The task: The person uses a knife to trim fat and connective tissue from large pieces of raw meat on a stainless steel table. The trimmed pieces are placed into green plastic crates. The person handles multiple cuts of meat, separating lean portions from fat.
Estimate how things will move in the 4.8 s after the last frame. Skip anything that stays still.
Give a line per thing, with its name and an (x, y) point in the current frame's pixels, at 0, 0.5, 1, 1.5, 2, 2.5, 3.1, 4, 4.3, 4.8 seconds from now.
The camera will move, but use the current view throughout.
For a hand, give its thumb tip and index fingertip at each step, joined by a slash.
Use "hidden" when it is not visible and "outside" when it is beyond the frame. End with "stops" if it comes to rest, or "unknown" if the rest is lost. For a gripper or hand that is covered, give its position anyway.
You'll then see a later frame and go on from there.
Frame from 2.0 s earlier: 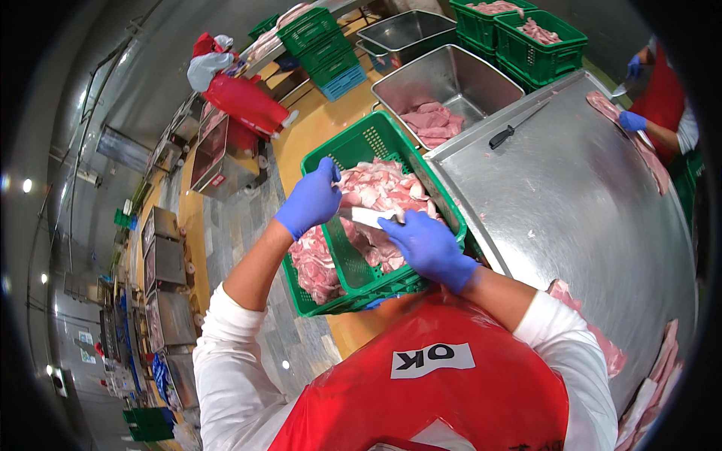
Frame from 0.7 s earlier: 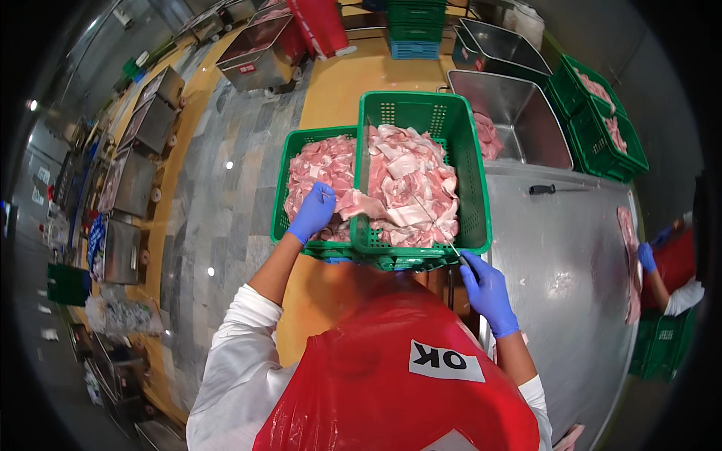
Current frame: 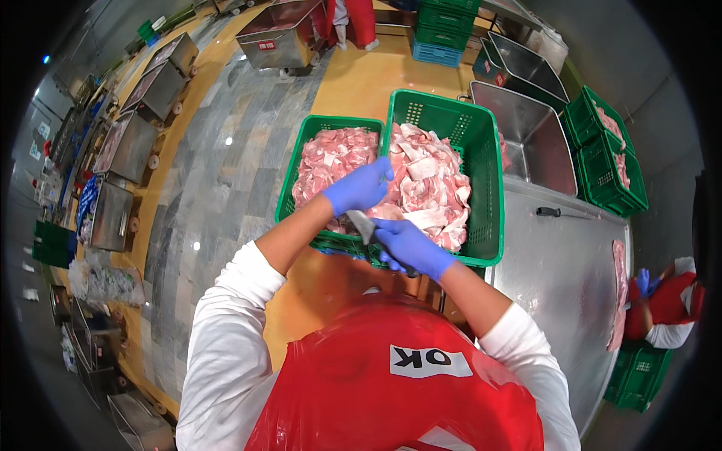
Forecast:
black-handled knife: (365, 228) (479, 233) (505, 312) (488, 406) (484, 407) (488, 400) (489, 393) (488, 389) (486, 393) (477, 414)
pink meat scrap: (382, 206) (333, 186) hidden hidden hidden hidden hidden hidden hidden hidden
left hand: (384, 179)/(385, 172) (325, 176)/(319, 170) (454, 231)/(461, 223) (479, 343)/(492, 336) (492, 342)/(497, 338) (478, 354)/(481, 346) (477, 356)/(481, 349) (478, 357)/(483, 350) (477, 356)/(482, 351) (485, 356)/(488, 353)
right hand: (381, 235)/(371, 222) (486, 259)/(483, 243) (493, 337)/(497, 328) (469, 414)/(474, 412) (462, 427)/(471, 421) (471, 419)/(480, 412) (483, 410)/(482, 401) (485, 404)/(481, 396) (481, 408)/(479, 400) (472, 436)/(476, 422)

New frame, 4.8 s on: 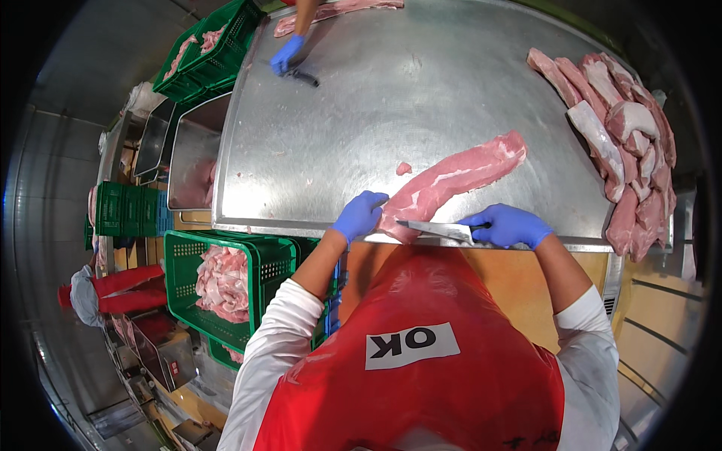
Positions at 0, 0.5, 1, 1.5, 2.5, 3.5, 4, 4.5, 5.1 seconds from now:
black-handled knife: (444, 231) (424, 221) (415, 223) (415, 227) (422, 224) (406, 229) (405, 233) (404, 239) (420, 240)
left hand: (382, 212)/(382, 204) (375, 228)/(377, 214) (372, 223)/(375, 216) (377, 226)/(375, 219) (380, 216)/(368, 231) (380, 226)/(379, 240) (386, 232)/(378, 244) (388, 229)/(379, 245) (384, 236)/(373, 226)
right hand: (478, 237)/(461, 227) (451, 234)/(441, 225) (441, 231)/(429, 228) (439, 235)/(431, 233) (450, 242)/(441, 232) (433, 241)/(429, 238) (434, 248)/(425, 237) (432, 263)/(420, 242) (450, 272)/(445, 249)

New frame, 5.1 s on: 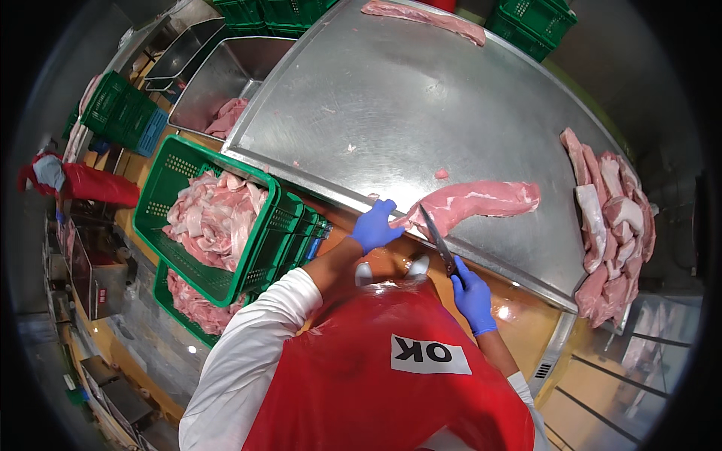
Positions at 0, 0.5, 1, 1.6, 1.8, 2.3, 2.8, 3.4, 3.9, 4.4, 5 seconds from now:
black-handled knife: (439, 241) (431, 241) (423, 212) (441, 210) (479, 226) (521, 259) (492, 233) (468, 213) (486, 225) (492, 227) (493, 237)
fatty meat trimming: (399, 222) (409, 214) (256, 214) hidden hidden hidden hidden hidden hidden hidden hidden
left hand: (404, 227)/(394, 215) (403, 223)/(409, 212) (264, 214)/(262, 210) (184, 247)/(198, 245) (229, 200)/(202, 207) (433, 217)/(444, 190) (417, 214)/(426, 189) (434, 222)/(440, 200) (434, 220)/(436, 200) (449, 207)/(446, 197) (470, 189)/(465, 188)
right hand: (456, 278)/(459, 257) (448, 267)/(447, 246) (442, 238)/(441, 223) (461, 237)/(459, 220) (488, 253)/(490, 239) (516, 288)/(518, 280) (503, 264)/(505, 249) (476, 240)/(476, 223) (495, 251)/(494, 233) (501, 256)/(502, 240) (498, 264)/(499, 251)

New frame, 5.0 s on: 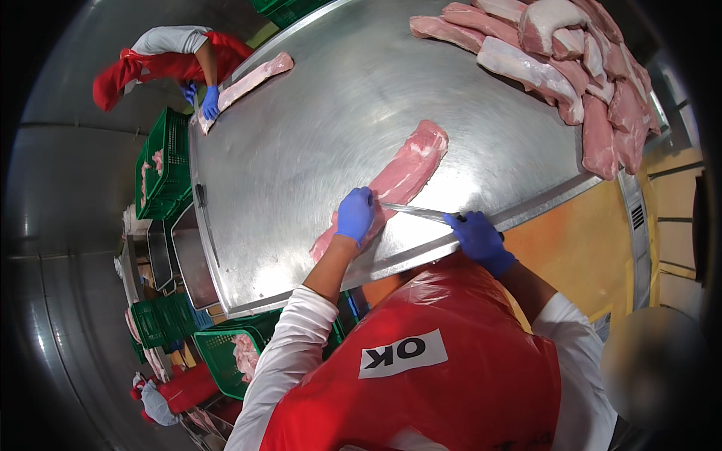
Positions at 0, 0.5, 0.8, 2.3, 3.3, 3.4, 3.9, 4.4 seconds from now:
black-handled knife: (429, 214) (405, 209) (406, 199) (351, 234) (341, 237) (359, 221) (382, 244) (338, 242)
left hand: (371, 197)/(369, 198) (368, 196)/(366, 197) (372, 187)/(371, 188) (296, 299)/(300, 298) (297, 300)/(296, 297) (318, 284)/(310, 277) (334, 252)/(330, 253) (332, 261)/(328, 261)
right hand: (457, 232)/(447, 218) (430, 222)/(417, 209) (432, 215)/(421, 203) (371, 238)/(380, 244) (362, 248)/(367, 240) (380, 235)/(387, 228) (404, 254)/(416, 256) (357, 253)/(370, 255)

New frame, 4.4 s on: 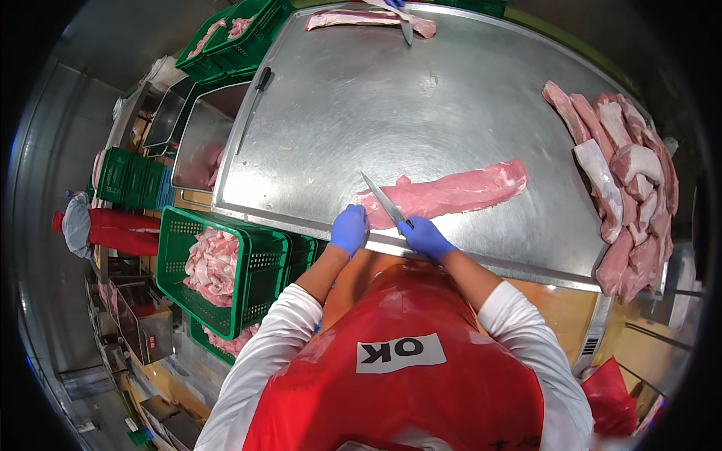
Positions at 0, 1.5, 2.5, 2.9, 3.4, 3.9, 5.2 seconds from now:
black-handled knife: (387, 204) (312, 213) (503, 222) (509, 205) (506, 197) (532, 203) (509, 187)
left hand: (365, 217)/(360, 215) (306, 228)/(313, 225) (381, 196)/(380, 176) (475, 224)/(484, 197) (471, 227)/(477, 200) (467, 227)/(476, 201) (506, 170)/(506, 169)
right hand: (399, 225)/(406, 234) (340, 243)/(349, 239) (503, 255)/(510, 240) (519, 236)/(520, 218) (520, 225)/(517, 208) (540, 225)/(537, 210) (517, 212)/(513, 197)

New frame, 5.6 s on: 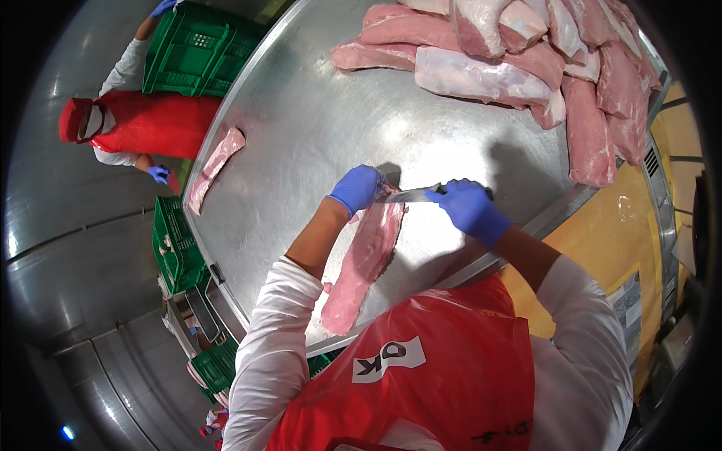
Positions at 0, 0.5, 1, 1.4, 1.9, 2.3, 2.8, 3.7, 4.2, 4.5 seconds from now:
black-handled knife: (415, 195) (450, 164) (448, 134) (443, 177) (415, 169) (454, 178) (480, 204) (419, 207) (401, 206) (402, 208)
long pork loin: (367, 253) (369, 253) (369, 253) (369, 253) (369, 253) (363, 264) (378, 247) (378, 251) (361, 263) (356, 265)
small meat offcut: (381, 188) (369, 166) (344, 152) (329, 274) (267, 393) hidden hidden hidden hidden hidden
left hand: (381, 191)/(381, 185) (366, 160)/(364, 158) (334, 154)/(333, 151) (321, 278)/(328, 272) (276, 393)/(279, 387) (382, 246)/(366, 231) (397, 222)/(392, 207) (387, 210)/(385, 205) (379, 215)/(377, 207) (357, 211)/(358, 205)
right hand: (446, 203)/(429, 193) (482, 175)/(469, 171) (479, 157)/(468, 143) (465, 199)/(460, 189) (433, 185)/(430, 171) (463, 196)/(462, 191) (498, 241)/(496, 228) (444, 217)/(441, 216) (423, 213)/(420, 212) (428, 216)/(424, 213)

